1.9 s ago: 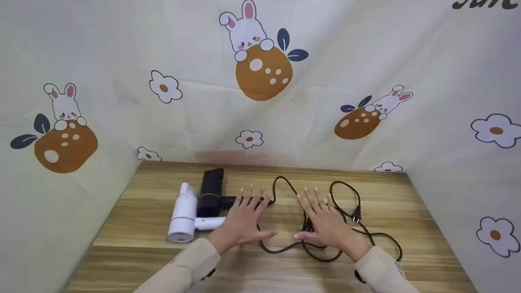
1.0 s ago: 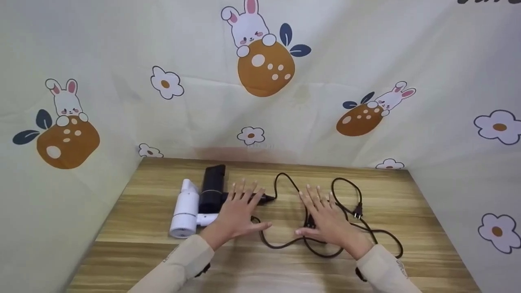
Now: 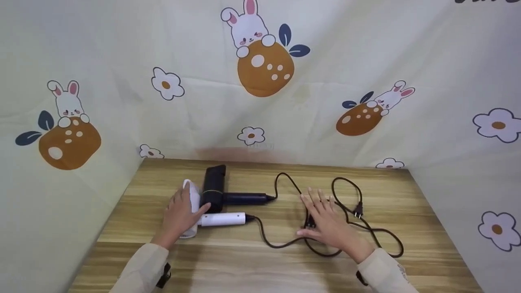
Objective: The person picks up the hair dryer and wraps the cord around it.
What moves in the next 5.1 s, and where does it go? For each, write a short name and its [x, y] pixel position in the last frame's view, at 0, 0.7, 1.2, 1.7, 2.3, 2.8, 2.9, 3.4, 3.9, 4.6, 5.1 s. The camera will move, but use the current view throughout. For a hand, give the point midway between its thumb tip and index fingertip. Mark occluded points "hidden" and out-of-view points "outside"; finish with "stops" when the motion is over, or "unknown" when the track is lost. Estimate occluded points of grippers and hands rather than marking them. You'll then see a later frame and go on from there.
white hair dryer with black cord: [194, 213] [192, 213] [192, 208] [210, 202] [226, 198] [237, 201] [238, 201] [239, 205] [239, 203] [242, 214] [233, 203]
left hand: [195, 196] [184, 206] [183, 199] [202, 194] [220, 189] [231, 192] [233, 192] [236, 196] [235, 194] [240, 203] [230, 193]
right hand: [297, 216] [296, 218] [297, 216] [298, 210] [303, 207] [295, 221] [293, 223] [292, 223] [290, 232] [298, 217] [301, 216]

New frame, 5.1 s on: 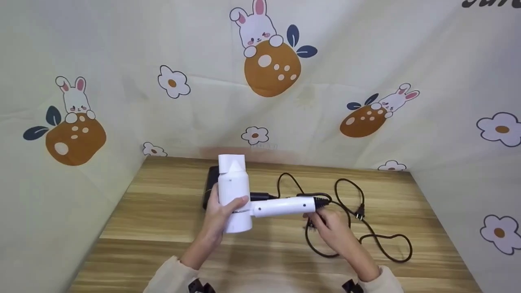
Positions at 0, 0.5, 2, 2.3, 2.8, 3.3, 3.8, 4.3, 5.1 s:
white hair dryer with black cord: [239, 201] [240, 200] [243, 205] [240, 202] [232, 196] [239, 203] [246, 210] [248, 212] [243, 202]
left hand: [235, 191] [234, 189] [239, 195] [236, 192] [226, 187] [234, 192] [244, 198] [245, 200] [240, 194]
right hand: [305, 216] [301, 228] [306, 218] [299, 222] [296, 239] [302, 236] [307, 226] [309, 222] unknown

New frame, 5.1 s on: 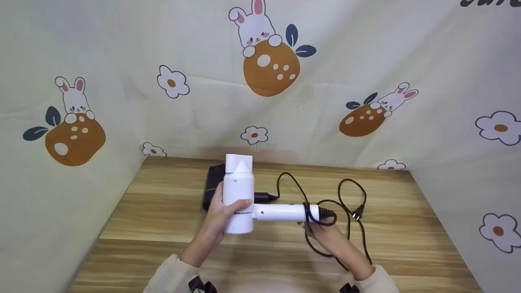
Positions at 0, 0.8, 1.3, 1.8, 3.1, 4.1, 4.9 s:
white hair dryer with black cord: [243, 202] [238, 196] [236, 200] [244, 210] [247, 206] [244, 197] [253, 210]
left hand: [239, 193] [231, 185] [230, 190] [238, 200] [245, 197] [239, 187] [252, 199]

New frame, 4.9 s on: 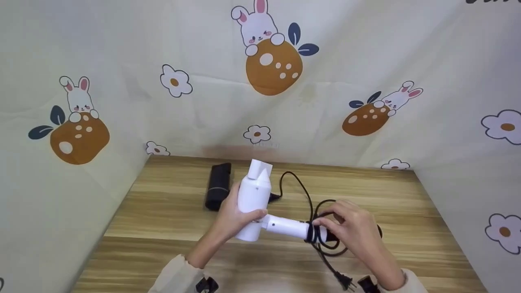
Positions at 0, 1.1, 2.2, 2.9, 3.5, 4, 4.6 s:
white hair dryer with black cord: [256, 209] [253, 202] [245, 197] [260, 212] [261, 210] [253, 198] [246, 192]
left hand: [254, 198] [251, 193] [241, 186] [259, 202] [255, 197] [246, 188] [240, 182]

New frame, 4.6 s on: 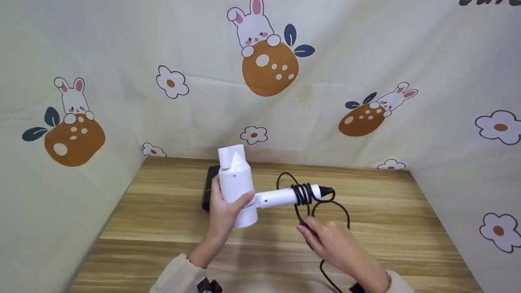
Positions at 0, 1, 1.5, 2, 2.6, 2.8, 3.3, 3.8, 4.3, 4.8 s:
white hair dryer with black cord: [243, 193] [259, 212] [260, 215] [251, 204] [251, 198] [246, 194] [252, 198] [265, 212] [265, 215] [256, 203]
left hand: [237, 183] [259, 202] [259, 205] [248, 193] [247, 188] [243, 186] [249, 188] [264, 200] [263, 203] [252, 191]
right hand: [300, 232] [305, 228] [304, 230] [298, 235] [297, 238] [298, 239] [302, 245] [306, 238] [307, 227] [304, 235]

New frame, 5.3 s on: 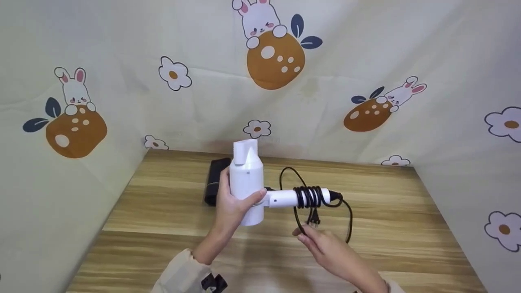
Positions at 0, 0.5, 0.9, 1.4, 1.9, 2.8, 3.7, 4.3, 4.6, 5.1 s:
white hair dryer with black cord: [252, 190] [258, 199] [263, 208] [268, 214] [270, 219] [266, 208] [256, 198] [268, 210] [271, 212] [273, 215]
left hand: [248, 180] [254, 187] [260, 197] [266, 205] [268, 208] [262, 196] [252, 190] [266, 199] [270, 201] [274, 205]
right hand: [292, 239] [296, 244] [300, 238] [303, 232] [308, 235] [305, 236] [288, 239] [294, 241] [297, 235] [290, 238]

